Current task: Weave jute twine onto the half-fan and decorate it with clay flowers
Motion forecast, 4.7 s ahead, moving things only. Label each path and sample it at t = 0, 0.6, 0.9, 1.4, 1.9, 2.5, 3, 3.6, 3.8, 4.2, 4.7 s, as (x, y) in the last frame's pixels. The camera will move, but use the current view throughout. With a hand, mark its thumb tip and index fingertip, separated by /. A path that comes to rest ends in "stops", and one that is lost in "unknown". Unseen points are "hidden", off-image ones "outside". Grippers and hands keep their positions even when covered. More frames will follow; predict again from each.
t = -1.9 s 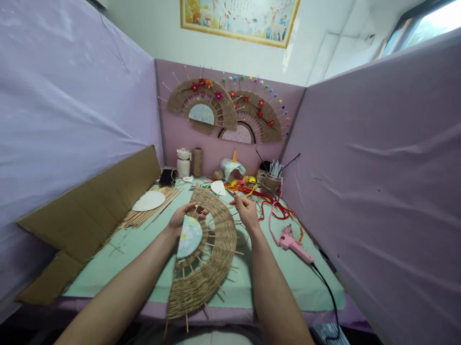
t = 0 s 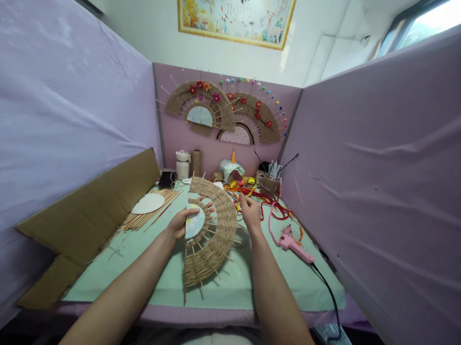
woven jute half-fan: (212, 230) (211, 227) (210, 225) (208, 219) (205, 209) (204, 207) (203, 206) (200, 196) (200, 195) (191, 191) (190, 191)
left hand: (201, 211)/(204, 196) (197, 208)/(201, 194) (196, 207)/(200, 193) (194, 205)/(196, 191) (193, 203)/(191, 188) (188, 200)/(188, 188) (188, 200)/(192, 190) (192, 204)/(197, 191) (193, 204)/(198, 192) (189, 200)/(192, 189) (185, 199)/(187, 187)
right hand: (241, 192)/(239, 206) (246, 191)/(235, 198) (244, 191)/(233, 200) (239, 192)/(233, 202) (236, 195)/(235, 206) (233, 196)/(227, 201) (225, 201)/(225, 210) (235, 194)/(229, 199) (235, 195)/(231, 204) (229, 199)/(229, 209) (223, 203)/(220, 205)

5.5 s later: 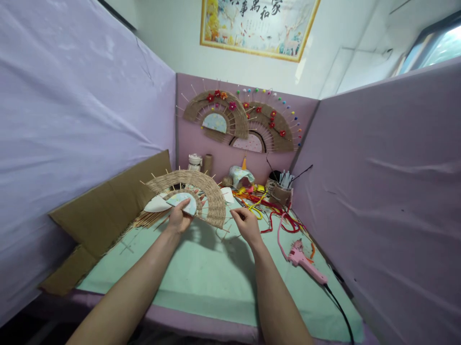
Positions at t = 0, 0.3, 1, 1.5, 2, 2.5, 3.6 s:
woven jute half-fan: (191, 190) (188, 189) (185, 190) (184, 190) (189, 191) (198, 196) (201, 198)
right hand: (232, 211)/(230, 215) (233, 215)/(230, 221) (224, 225)/(219, 230) (223, 226)/(223, 234) (230, 220)/(232, 225) (232, 219)/(234, 225) (229, 224)/(228, 228)

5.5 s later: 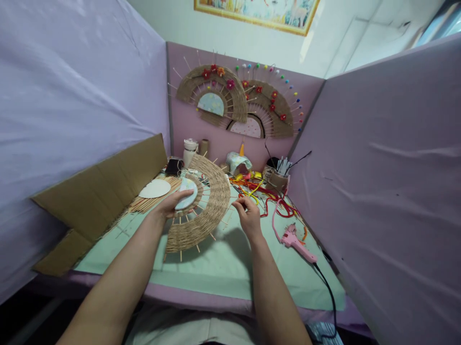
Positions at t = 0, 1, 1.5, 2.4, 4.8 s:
woven jute half-fan: (203, 203) (205, 213) (195, 217) (195, 226) hidden
left hand: (195, 192)/(197, 193) (197, 197)/(199, 200) (188, 203)/(190, 205) (193, 210)/(192, 212) unknown
right hand: (234, 201)/(235, 207) (241, 201)/(243, 202) (230, 204)/(230, 207) (238, 202)/(237, 205) (240, 201)/(237, 202)

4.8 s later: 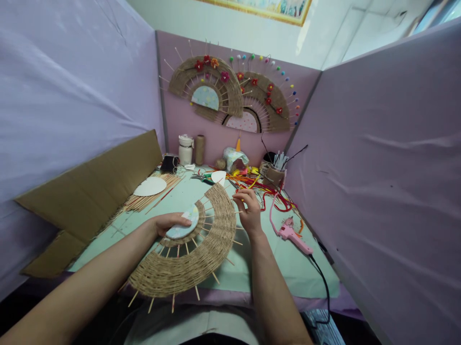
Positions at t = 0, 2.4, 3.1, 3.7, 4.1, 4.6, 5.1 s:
woven jute half-fan: hidden (138, 219) (186, 228) (193, 234) stops
ball of jute twine: (220, 164) (220, 164) (220, 164) (227, 161) (198, 175) (201, 179) (208, 186)
right hand: (236, 197)/(233, 198) (246, 105)/(239, 115) unknown

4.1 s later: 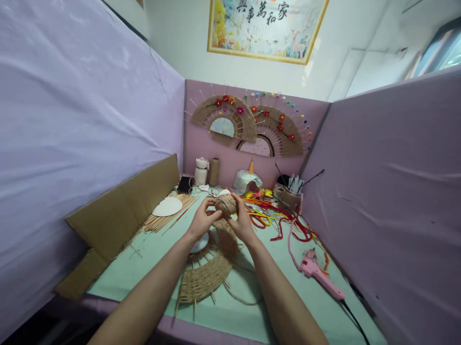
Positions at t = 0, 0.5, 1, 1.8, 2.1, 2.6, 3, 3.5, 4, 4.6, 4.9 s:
ball of jute twine: (226, 204) (228, 207) (233, 214) (243, 213) (235, 219) (231, 215) stops
left hand: (224, 210)/(219, 203) (218, 215)/(218, 209) (221, 221)/(223, 219) (226, 218)/(222, 212) (222, 214)/(219, 204) (221, 212)/(219, 205) (223, 213)/(217, 204) (222, 220)/(219, 207) (219, 216)/(215, 207) (221, 215)/(215, 207) (216, 217)/(212, 204)
right hand: (226, 215)/(231, 193) (229, 214)/(231, 204) (231, 214)/(228, 213) (229, 216)/(236, 200) (228, 226)/(226, 205) (221, 222)/(229, 204) (225, 221)/(230, 206) (230, 222)/(229, 210) (228, 220)/(228, 207) stops

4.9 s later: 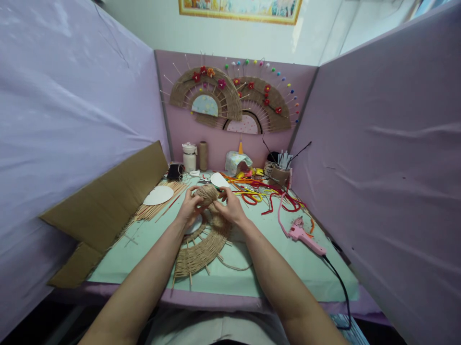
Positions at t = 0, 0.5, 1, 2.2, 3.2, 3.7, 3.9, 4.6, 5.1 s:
ball of jute twine: (207, 196) (185, 189) (180, 189) (204, 196) (206, 195) (197, 189) (193, 191) (202, 189) (207, 192)
left hand: (204, 200)/(200, 188) (182, 192)/(179, 186) (175, 187)/(181, 181) (199, 194)/(198, 193) (198, 196)/(198, 191) (190, 192)/(188, 189) (187, 191)/(184, 190) (196, 193)/(192, 188) (199, 197)/(196, 191)
right hand: (215, 201)/(217, 191) (249, 184)/(250, 190) (260, 186)/(261, 186) (269, 180)/(263, 180) (219, 195)/(222, 191) (255, 180)/(254, 188) (277, 183)/(274, 184) (234, 186)/(236, 195) (218, 193)/(217, 202)

